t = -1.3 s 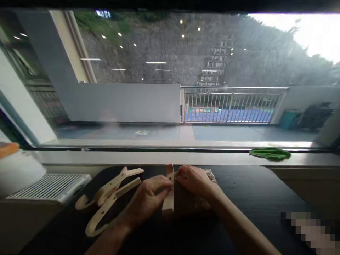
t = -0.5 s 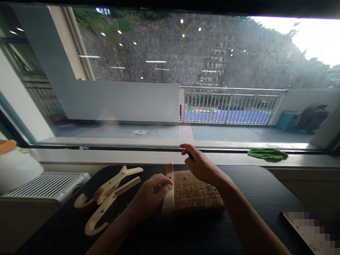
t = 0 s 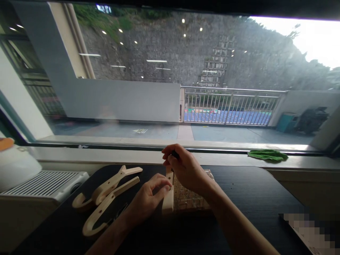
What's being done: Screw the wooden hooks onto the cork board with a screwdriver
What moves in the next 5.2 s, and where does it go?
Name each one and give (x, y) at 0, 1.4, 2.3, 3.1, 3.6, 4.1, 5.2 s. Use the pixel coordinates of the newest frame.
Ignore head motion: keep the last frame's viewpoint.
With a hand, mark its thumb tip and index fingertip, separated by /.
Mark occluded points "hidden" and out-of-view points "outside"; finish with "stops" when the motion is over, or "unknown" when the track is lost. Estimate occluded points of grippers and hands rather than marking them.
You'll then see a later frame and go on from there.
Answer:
small black-handled screwdriver: (174, 157) (171, 169) (171, 169) (172, 166) (168, 163) (172, 166) (169, 168)
right hand: (173, 158)/(164, 154) (170, 161)/(163, 159) (169, 162)/(162, 160) (170, 160)/(164, 157) (166, 162)/(159, 154) (177, 161)/(166, 151) (172, 159)/(163, 153)

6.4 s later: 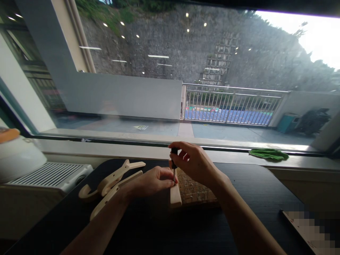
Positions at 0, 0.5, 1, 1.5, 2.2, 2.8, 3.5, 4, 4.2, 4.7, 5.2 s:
right hand: (174, 156)/(168, 149) (172, 157)/(176, 151) (178, 153)/(172, 148) (175, 155)/(166, 149) (176, 154)/(170, 150) (173, 158)/(169, 151) (175, 156)/(176, 150) (176, 155)/(168, 150) (174, 156)/(171, 151) (174, 156)/(173, 150) (173, 158)/(166, 150)

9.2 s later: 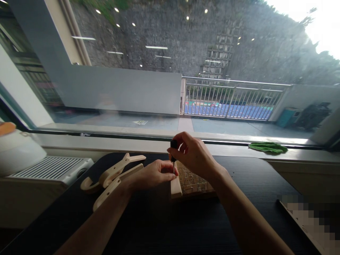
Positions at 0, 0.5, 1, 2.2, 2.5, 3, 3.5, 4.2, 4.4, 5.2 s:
right hand: (172, 151)/(174, 145) (173, 148)/(165, 140) (171, 151)/(171, 143) (172, 150)/(170, 141) (177, 148)/(168, 140) (170, 152)/(173, 147) (176, 148)/(166, 142) (173, 149)/(166, 142) (172, 149)/(169, 144) (177, 147)/(169, 140)

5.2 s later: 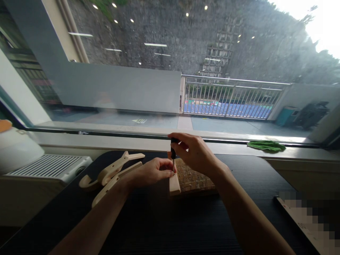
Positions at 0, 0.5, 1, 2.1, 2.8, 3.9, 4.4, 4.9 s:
right hand: (176, 145)/(168, 138) (171, 147)/(171, 142) (175, 147)/(166, 139) (174, 147)/(164, 139) (170, 149)/(165, 140) (176, 145)/(168, 140) (173, 146)/(173, 144) (173, 147)/(165, 142)

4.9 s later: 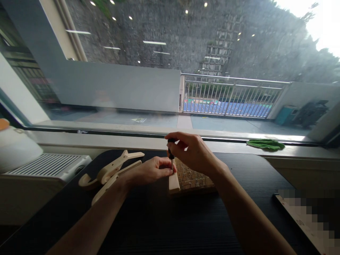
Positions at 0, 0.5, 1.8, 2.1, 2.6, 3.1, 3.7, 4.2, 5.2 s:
right hand: (172, 145)/(164, 141) (173, 142)/(173, 142) (169, 147)/(170, 143) (173, 147)/(163, 135) (171, 146)/(168, 138) (171, 147)/(167, 137) (170, 146)/(170, 140) (175, 142)/(166, 137) (178, 141)/(168, 136)

